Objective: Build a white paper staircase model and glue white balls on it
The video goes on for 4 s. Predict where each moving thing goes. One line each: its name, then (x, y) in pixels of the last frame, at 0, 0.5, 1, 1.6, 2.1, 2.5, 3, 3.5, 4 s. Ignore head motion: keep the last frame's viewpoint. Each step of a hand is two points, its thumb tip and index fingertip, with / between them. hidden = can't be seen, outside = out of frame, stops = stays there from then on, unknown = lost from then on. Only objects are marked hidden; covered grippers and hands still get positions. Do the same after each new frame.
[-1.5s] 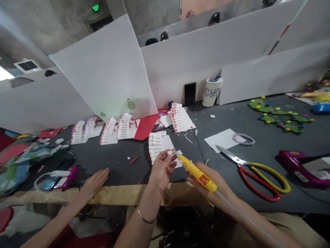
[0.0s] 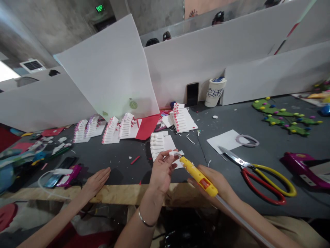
yellow hot glue gun: (199, 178) (204, 178) (198, 178) (214, 168) (210, 169) (210, 166) (208, 166) (210, 165) (209, 162)
small white paper ball: (176, 153) (175, 152) (176, 153) (183, 163) (186, 164) (186, 162) (185, 162) (189, 167) (189, 168)
left hand: (175, 155)/(170, 153) (174, 154)/(169, 152) (176, 156)/(170, 153) (186, 165)/(181, 161) (190, 167)/(187, 164) (184, 165)/(186, 160) (186, 164)/(186, 159) (188, 168)/(192, 165) (190, 170)/(190, 169)
right hand: (187, 177)/(198, 184) (190, 175)/(200, 183) (189, 175)/(199, 183) (194, 168)/(200, 170) (192, 170)/(196, 173) (192, 170)/(195, 170) (190, 170)/(192, 170) (192, 168)/(197, 171) (192, 169)/(196, 170)

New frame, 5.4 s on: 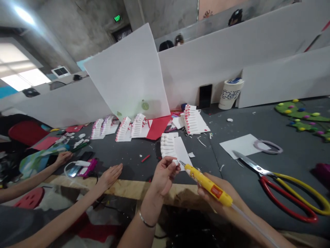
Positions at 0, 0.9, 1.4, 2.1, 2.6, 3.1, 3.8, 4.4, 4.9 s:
yellow hot glue gun: (208, 185) (208, 188) (210, 186) (232, 164) (236, 161) (235, 157) (237, 158) (236, 157) (234, 157)
small white paper ball: (175, 163) (177, 162) (177, 162) (160, 162) (164, 147) hidden hidden hidden hidden
left hand: (178, 164)/(175, 161) (178, 164)/(175, 164) (178, 164)/(175, 164) (160, 163)/(159, 162) (167, 148)/(168, 147) unknown
right hand: (197, 188)/(204, 195) (195, 189)/(208, 197) (196, 187)/(209, 196) (220, 159)/(218, 166) (223, 156)/(224, 165) (225, 155)/(225, 165) stops

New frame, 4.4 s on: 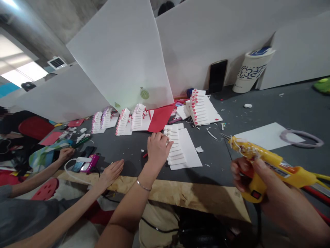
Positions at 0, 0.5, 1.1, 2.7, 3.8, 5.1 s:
yellow hot glue gun: (270, 164) (268, 163) (271, 164) (232, 148) stops
left hand: (171, 143)/(168, 141) (169, 143)/(168, 140) (168, 143)/(168, 141) (150, 227)/(166, 228) (180, 185)/(184, 178) (146, 169)/(150, 169)
right hand: (248, 159)/(246, 170) (249, 158)/(246, 169) (250, 157)/(250, 170) (228, 151)/(229, 146) (170, 143)/(172, 144) outside/(140, 221)

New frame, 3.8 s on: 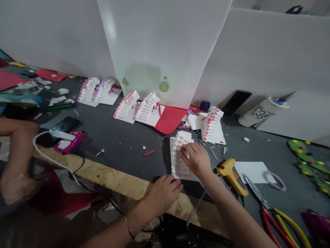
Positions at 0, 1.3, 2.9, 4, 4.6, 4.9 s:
small white paper wad: (246, 139) (246, 139) (247, 135) (179, 212) (187, 213) (191, 212)
left hand: (178, 193)/(182, 186) (154, 172)/(156, 172) unknown
right hand: (180, 150)/(181, 151) outside (241, 134)/(242, 135) (188, 221)/(181, 218) (194, 221)/(191, 219) (200, 225)/(193, 219)

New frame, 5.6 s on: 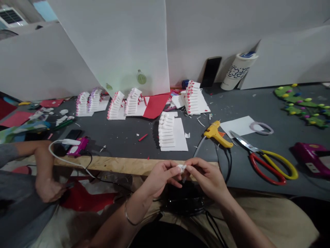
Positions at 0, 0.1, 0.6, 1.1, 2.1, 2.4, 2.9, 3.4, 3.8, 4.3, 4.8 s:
small white paper wad: (181, 167) (182, 167) (181, 165) (186, 160) (185, 166) (189, 168) (184, 167) (192, 168) (204, 174) (198, 173) (187, 167)
left hand: (183, 169)/(180, 172) (184, 169)/(181, 170) (182, 167)/(183, 167) (189, 164)/(186, 162) (187, 169)/(183, 168) (191, 169)/(185, 170) (186, 170)/(185, 171) (193, 169)/(190, 171) (210, 175)/(207, 174) (196, 180)/(200, 176) (189, 168)/(188, 169)
right hand: (186, 165)/(184, 169) (187, 165)/(185, 168) (185, 167)/(183, 167) (188, 160)/(188, 162) (188, 169)/(187, 172) (188, 169)/(189, 175) (186, 168)/(189, 173) (193, 170)/(197, 178) (202, 176)/(203, 181) (194, 175)/(202, 181) (188, 169)/(195, 178)

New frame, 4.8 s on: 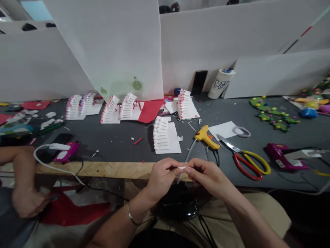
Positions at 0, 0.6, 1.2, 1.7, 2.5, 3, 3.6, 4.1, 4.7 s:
yellow hot glue gun: (205, 136) (205, 136) (205, 136) (205, 136) (205, 136) (205, 136) (204, 135) (200, 131) (194, 129)
small white paper wad: (182, 168) (181, 163) (180, 171) (180, 178) (176, 174) (169, 163) (165, 164) (164, 163) (164, 162)
left hand: (185, 169)/(183, 169) (182, 166)/(183, 160) (181, 170)/(182, 170) (180, 179)/(183, 178) (177, 173)/(179, 174) (167, 161)/(168, 163) (162, 163)/(163, 165) (162, 162)/(162, 163) (163, 162)/(161, 163)
right hand: (184, 169)/(190, 178) (182, 164)/(187, 172) (178, 171)/(182, 179) (179, 176)/(184, 182) (177, 173)/(181, 181) (183, 162)/(180, 166) (189, 144)/(190, 143) (209, 126)/(210, 126) (190, 144)/(188, 144)

